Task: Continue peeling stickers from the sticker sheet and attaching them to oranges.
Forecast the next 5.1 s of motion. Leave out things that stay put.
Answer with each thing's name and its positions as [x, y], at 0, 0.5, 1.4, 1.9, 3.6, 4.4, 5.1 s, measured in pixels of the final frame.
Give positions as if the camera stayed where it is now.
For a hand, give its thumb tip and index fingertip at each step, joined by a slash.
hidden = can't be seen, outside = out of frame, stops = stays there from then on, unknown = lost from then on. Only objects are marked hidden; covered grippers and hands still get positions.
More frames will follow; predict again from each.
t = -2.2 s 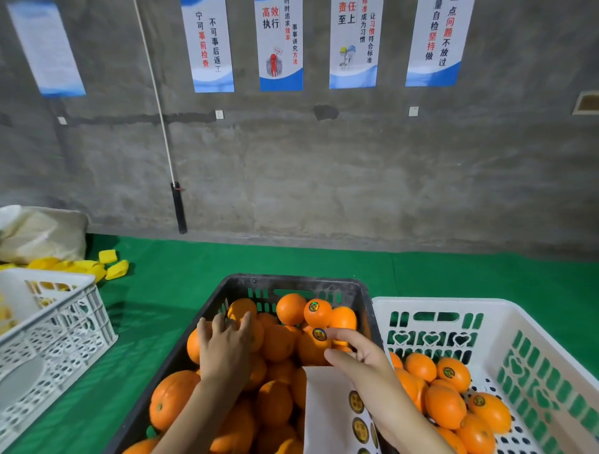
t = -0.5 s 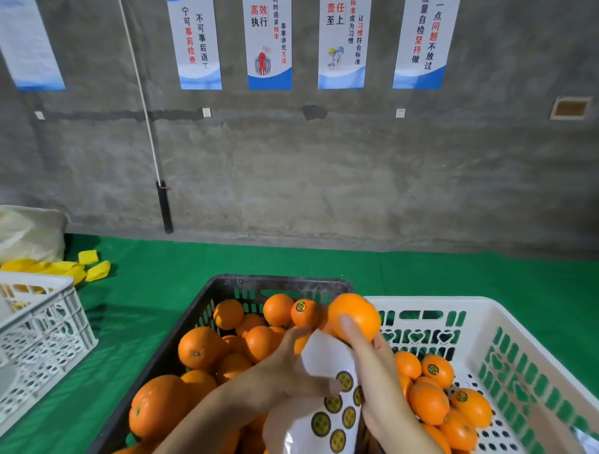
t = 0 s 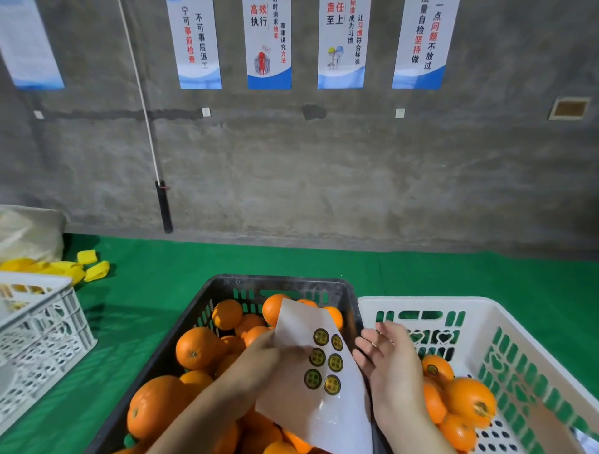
white sticker sheet: [316, 376] [298, 364] [313, 383] [307, 411] [311, 414] [319, 414] [292, 340]
orange: [198, 348] [198, 348] [198, 348] [198, 348] [289, 327] [364, 317] [452, 388]
left hand: [309, 350]/[305, 337] [307, 329]/[312, 337] [312, 326]/[323, 344] [306, 367]/[307, 379] [288, 310]/[286, 311] [304, 314]/[303, 338] [222, 300]/[244, 341]
right hand: [384, 320]/[371, 322] [317, 349]/[320, 321] [321, 347]/[321, 344] [304, 348]/[316, 302] [327, 349]/[322, 313] [354, 314]/[349, 319] [333, 334]/[330, 330]

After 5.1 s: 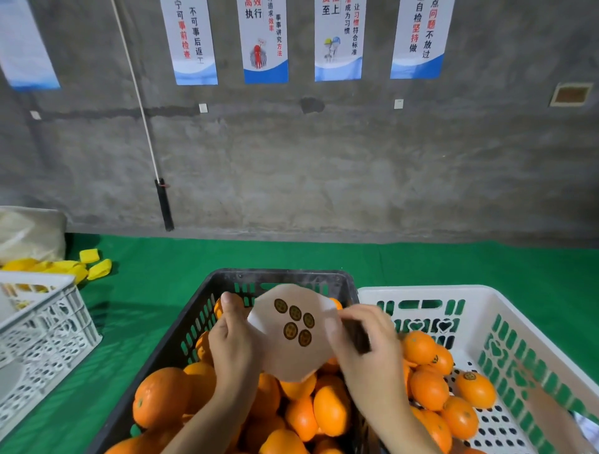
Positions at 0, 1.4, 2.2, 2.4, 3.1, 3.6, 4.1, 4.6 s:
white sticker sheet: [292, 330] [306, 334] [266, 307] [276, 308] [274, 311] [295, 312] [308, 311] [336, 310]
orange: [298, 384] [298, 384] [298, 384] [298, 384] [294, 380] [375, 303] outside outside
round green-gold sticker: [308, 320] [339, 338] [297, 373] [297, 373] [296, 375] [371, 420] outside outside
left hand: [222, 292]/[245, 332] [311, 321]/[321, 331] [240, 295]/[241, 304] [249, 297]/[248, 307] [254, 296]/[256, 305] [273, 303]/[281, 300] [277, 316]/[275, 300] [313, 327]/[307, 310]
right hand: [332, 322]/[329, 318] [318, 334]/[322, 332] [299, 362]/[298, 369] [301, 362]/[298, 370] [293, 397]/[292, 345] [373, 292]/[384, 300] [352, 304]/[360, 295] [328, 315]/[319, 316]

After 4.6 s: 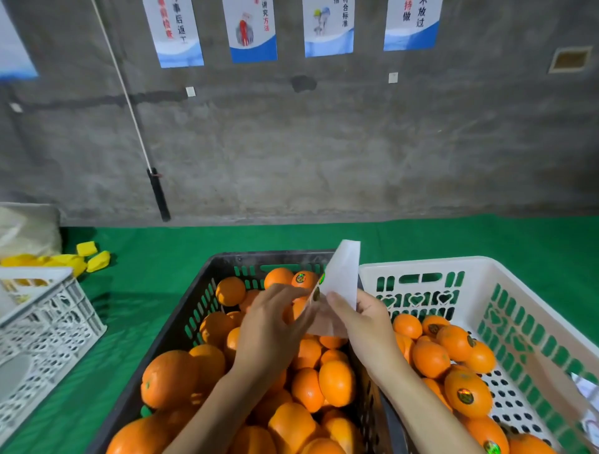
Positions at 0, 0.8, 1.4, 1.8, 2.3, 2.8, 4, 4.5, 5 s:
white sticker sheet: [337, 286] [337, 303] [331, 291] [329, 291] [328, 298] [366, 288] [357, 290] [361, 289] [336, 355]
orange: [337, 382] [337, 382] [337, 382] [337, 382] [337, 382] [337, 382] [337, 387] [324, 351] [306, 287]
round green-gold sticker: [316, 294] hidden hidden hidden hidden hidden [329, 376] [322, 338] [293, 280]
left hand: [315, 304]/[308, 287] [310, 304]/[323, 307] [310, 300]/[316, 293] [312, 302]/[318, 293] [302, 305]/[309, 298] [318, 337]/[312, 347] [348, 384]/[339, 364] [337, 368]/[324, 317] [322, 304]/[291, 266]
right hand: [329, 291]/[321, 292] [328, 301]/[322, 302] [322, 299]/[322, 283] [323, 300]/[319, 289] [319, 302]/[314, 297] [367, 292]/[364, 292] [359, 295]/[356, 296] [364, 294]/[360, 293] [323, 313]/[315, 281]

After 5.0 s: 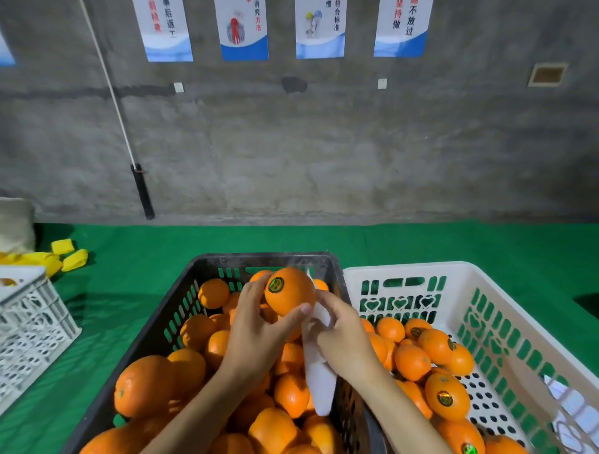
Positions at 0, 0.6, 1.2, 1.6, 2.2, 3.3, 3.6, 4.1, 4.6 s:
white sticker sheet: [319, 360] [285, 337] [292, 298] [298, 302] [319, 307] [309, 323] [310, 360] [286, 377] [274, 362]
orange: [289, 291] [340, 282] [449, 398] stops
round green-gold sticker: [276, 285] hidden hidden [445, 398] stops
round green-gold sticker: hidden hidden hidden hidden hidden [292, 298] [300, 305] [297, 310] [295, 314]
left hand: [305, 309]/[275, 269] [333, 365]/[330, 291] [313, 336]/[324, 313] [314, 344]/[322, 308] [306, 317]/[301, 295] [285, 293]/[300, 303] [296, 302]/[303, 313] [285, 300]/[296, 297] [283, 308]/[276, 277]
right hand: [307, 317]/[300, 284] [320, 293]/[319, 292] [394, 282]/[370, 292] [319, 292]/[307, 285] [317, 295]/[313, 293] [321, 312]/[312, 314] [308, 322]/[298, 311] [300, 324]/[291, 297] [295, 320]/[301, 327]

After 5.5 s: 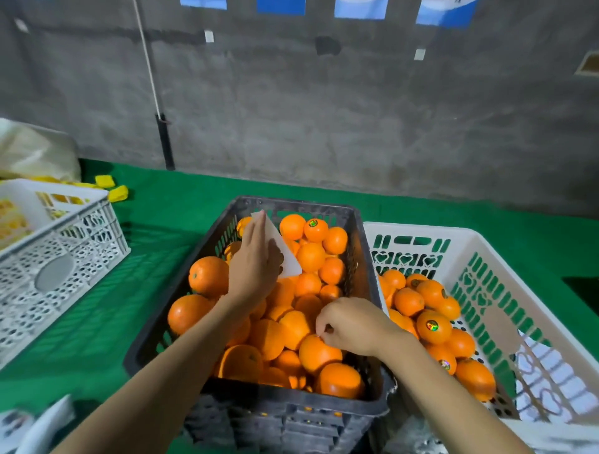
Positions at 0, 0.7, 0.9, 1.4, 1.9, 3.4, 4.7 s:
white sticker sheet: [279, 248] [281, 273] [281, 269] [300, 259] [284, 254] [300, 254] [299, 231]
orange: [320, 354] [319, 352] [346, 325] [410, 263] [392, 277] hidden hidden
round green-gold sticker: [328, 329] [377, 297] [390, 289] [422, 268] hidden hidden hidden
round green-gold sticker: hidden hidden hidden hidden [282, 270] [295, 270] [326, 243]
left hand: [273, 237]/[261, 211] [272, 278]/[273, 244] [265, 263]/[258, 232] [285, 261]/[282, 226] [272, 254]/[267, 221] [270, 236]/[277, 243] [318, 238]/[323, 234]
right hand: [324, 331]/[317, 337] [307, 368]/[331, 350] [312, 332]/[322, 308] [388, 258]/[425, 257] [384, 273]/[397, 274] [395, 254]/[417, 244] [322, 248]/[325, 242]

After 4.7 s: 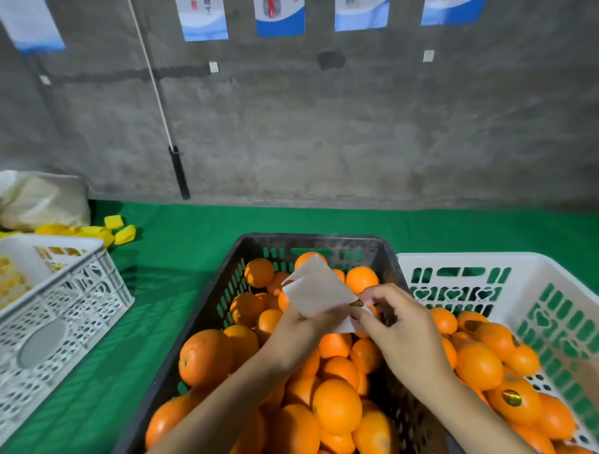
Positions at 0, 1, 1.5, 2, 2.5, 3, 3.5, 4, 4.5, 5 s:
white sticker sheet: [318, 292] [299, 279] [300, 282] [300, 282] [303, 285] [298, 284] [286, 266] [310, 293] [334, 312] [328, 296]
orange: [337, 405] [337, 405] [337, 405] [337, 405] [337, 405] [335, 405] [378, 283] [454, 318] [472, 321] [472, 321]
round green-gold sticker: [357, 303] [345, 402] [345, 401] [345, 400] [346, 401] [344, 400] [386, 286] [424, 298] [467, 313] [467, 313]
left hand: [346, 302]/[352, 294] [304, 267]/[296, 259] [304, 270]/[297, 264] [303, 270]/[297, 264] [307, 275]/[303, 270] [303, 272]/[300, 271] [284, 264]/[281, 253] [301, 280]/[309, 276] [331, 293]/[336, 285] [348, 305]/[337, 291]
right hand: [352, 310]/[356, 305] [335, 386]/[332, 389] [339, 403]/[333, 387] [336, 393]/[335, 391] [342, 380]/[331, 369] [352, 428]/[329, 368] [370, 299]/[390, 266] [459, 298]/[468, 282] [361, 311]/[360, 289] [367, 313]/[362, 299]

